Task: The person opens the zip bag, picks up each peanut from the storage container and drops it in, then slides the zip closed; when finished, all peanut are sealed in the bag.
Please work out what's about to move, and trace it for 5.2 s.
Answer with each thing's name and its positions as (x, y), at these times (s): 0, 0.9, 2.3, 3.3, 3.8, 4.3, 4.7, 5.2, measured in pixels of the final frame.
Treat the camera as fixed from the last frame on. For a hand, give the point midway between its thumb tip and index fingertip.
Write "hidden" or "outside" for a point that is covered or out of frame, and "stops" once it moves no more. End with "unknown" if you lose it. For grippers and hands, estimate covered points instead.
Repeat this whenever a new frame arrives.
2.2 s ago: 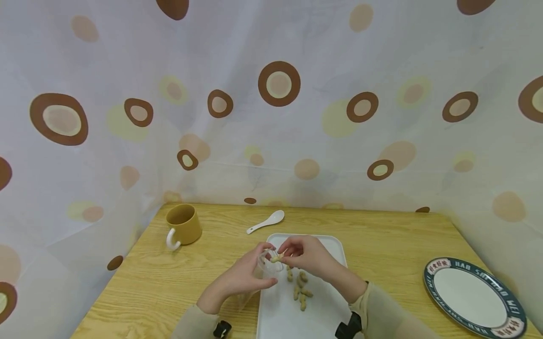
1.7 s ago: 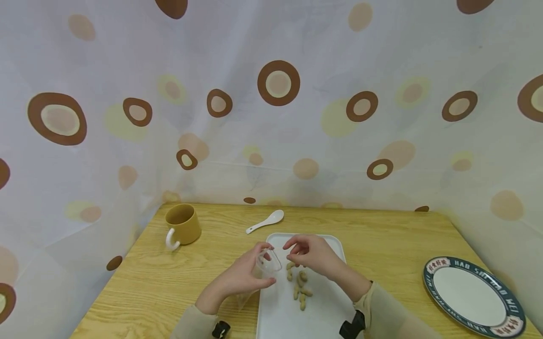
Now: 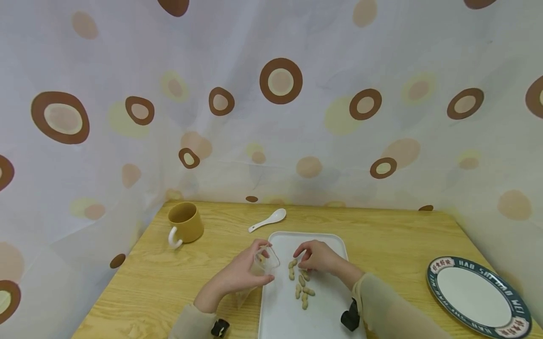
peanut in shell: (293, 264) (291, 263) (286, 247) (270, 254) hidden hidden hidden hidden
right hand: (302, 258) (301, 262) (297, 247) (282, 252) (290, 257) (306, 269) (311, 275) (310, 279)

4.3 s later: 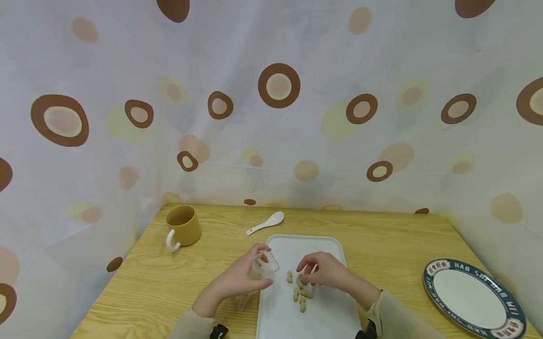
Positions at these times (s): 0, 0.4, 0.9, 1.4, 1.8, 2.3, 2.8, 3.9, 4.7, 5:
peanut in shell: (303, 279) (303, 279) (303, 279) (303, 276) (302, 276) (304, 276) (304, 267) (273, 260) hidden hidden
right hand: (304, 271) (308, 278) (308, 281) (308, 275) (308, 273) (308, 272) (310, 264) (281, 256) (287, 255) (296, 256)

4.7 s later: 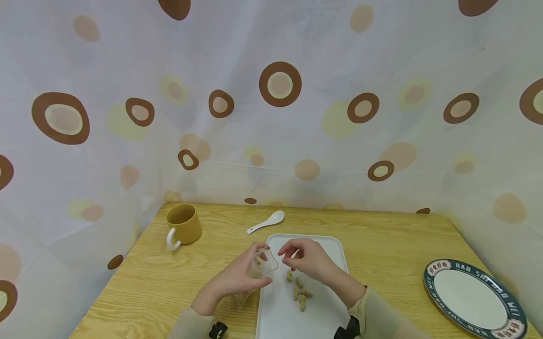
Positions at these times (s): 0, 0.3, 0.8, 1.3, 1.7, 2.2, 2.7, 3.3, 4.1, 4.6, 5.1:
peanut in shell: (289, 276) (289, 276) (289, 276) (289, 276) (289, 276) (289, 275) (289, 267) (280, 248) (268, 264) hidden hidden
right hand: (287, 255) (296, 255) (301, 258) (299, 266) (298, 267) (297, 271) (297, 263) (288, 245) (275, 260) (278, 257) (299, 263)

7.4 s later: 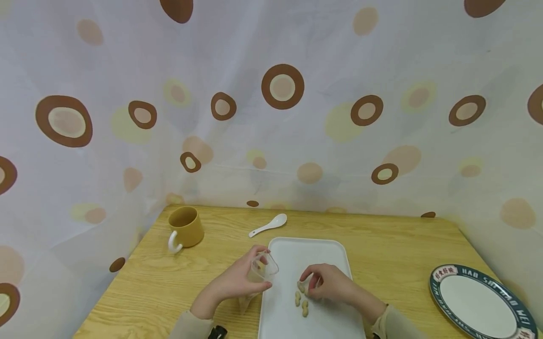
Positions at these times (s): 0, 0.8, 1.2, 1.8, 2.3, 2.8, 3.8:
peanut in shell: (307, 294) (304, 268) (291, 259) (275, 259) hidden hidden hidden
right hand: (309, 282) (306, 261) (294, 251) (281, 252) (282, 251) (298, 256) (308, 275)

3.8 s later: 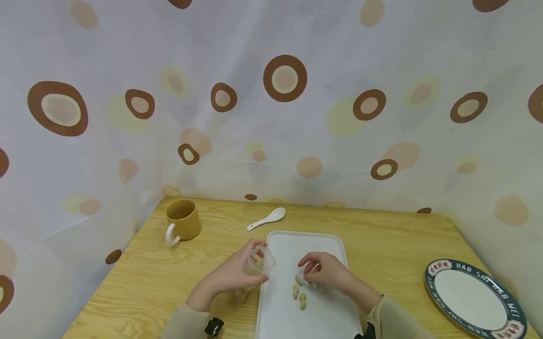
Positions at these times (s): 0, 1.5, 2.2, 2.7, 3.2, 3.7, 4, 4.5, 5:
peanut in shell: (299, 280) (296, 281) (294, 269) (293, 256) (279, 252) hidden hidden hidden hidden
right hand: (306, 269) (301, 276) (300, 262) (299, 251) (287, 246) (283, 249) (292, 253) (301, 267) (305, 279)

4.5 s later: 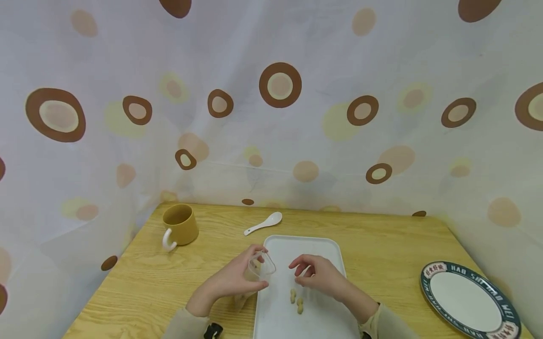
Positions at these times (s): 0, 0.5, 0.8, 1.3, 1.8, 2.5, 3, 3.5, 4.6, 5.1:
peanut in shell: (300, 306) (300, 306) (300, 306) (300, 306) (300, 306) (295, 277) (279, 259) hidden hidden hidden
right hand: (298, 271) (302, 283) (304, 286) (302, 290) (301, 292) (301, 266) (287, 249) (277, 253) (298, 272) (296, 283)

